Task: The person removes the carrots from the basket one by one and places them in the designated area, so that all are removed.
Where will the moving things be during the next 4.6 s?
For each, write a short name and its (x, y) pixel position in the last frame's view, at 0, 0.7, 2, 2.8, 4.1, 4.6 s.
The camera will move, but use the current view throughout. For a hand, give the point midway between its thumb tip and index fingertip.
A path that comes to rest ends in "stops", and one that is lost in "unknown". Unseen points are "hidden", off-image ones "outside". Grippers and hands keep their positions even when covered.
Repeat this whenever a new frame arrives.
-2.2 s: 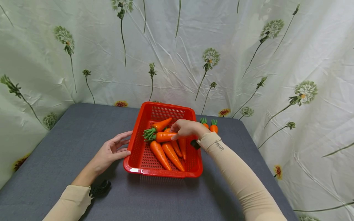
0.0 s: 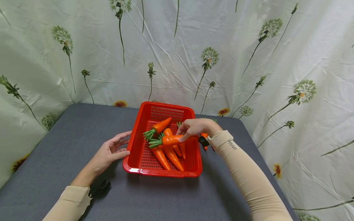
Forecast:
orange carrot with green top: (172, 140) (177, 136) (200, 121) (212, 121) (223, 129) (224, 131)
right hand: (176, 141) (181, 137) (201, 124) (211, 123) (222, 132) (223, 135)

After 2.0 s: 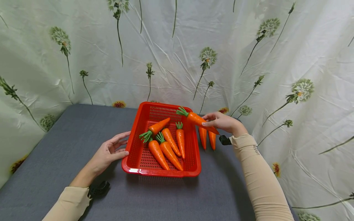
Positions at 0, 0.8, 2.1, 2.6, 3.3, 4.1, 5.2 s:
orange carrot with green top: (199, 121) (211, 120) (222, 128) (223, 130) (221, 135) stops
right hand: (200, 124) (210, 122) (221, 131) (222, 135) (219, 138) (219, 139) (222, 136)

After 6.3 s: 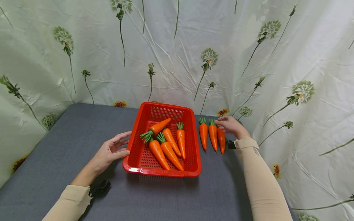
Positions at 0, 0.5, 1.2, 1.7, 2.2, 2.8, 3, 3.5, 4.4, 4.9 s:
right hand: (215, 121) (205, 118) (190, 116) (183, 117) (173, 120) (165, 122) (163, 124) (160, 126) (157, 127) (156, 128)

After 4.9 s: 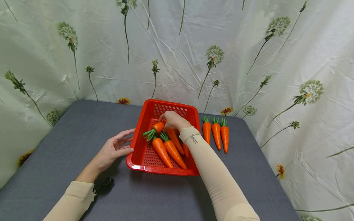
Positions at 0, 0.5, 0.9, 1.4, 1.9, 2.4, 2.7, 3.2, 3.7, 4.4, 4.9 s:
orange carrot with green top: (161, 126) (161, 127) (162, 127) (164, 128) (169, 126) (173, 122) (178, 120) (186, 118) (194, 119) (204, 121) (212, 119)
right hand: (160, 126) (160, 128) (161, 128) (163, 129) (167, 127) (171, 124) (176, 122) (184, 118) (193, 118) (203, 118) (211, 117)

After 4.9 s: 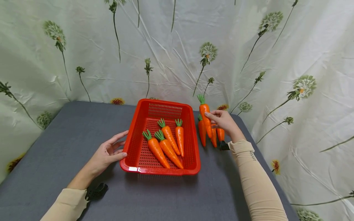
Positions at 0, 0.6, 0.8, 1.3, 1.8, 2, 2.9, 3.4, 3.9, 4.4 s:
orange carrot with green top: (206, 117) (216, 119) (219, 120) (225, 123) (229, 127) (231, 128) (231, 134) (230, 136) stops
right hand: (205, 116) (215, 117) (218, 119) (223, 122) (228, 126) (230, 127) (231, 133) stops

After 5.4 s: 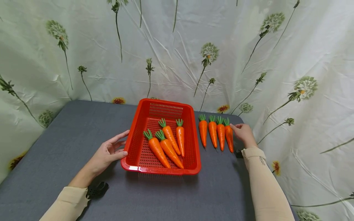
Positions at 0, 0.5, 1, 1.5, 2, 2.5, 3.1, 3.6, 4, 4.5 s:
right hand: (232, 127) (222, 115) (212, 111) (198, 111) (186, 114) (174, 117) (164, 122) (158, 128) (155, 131) (154, 133)

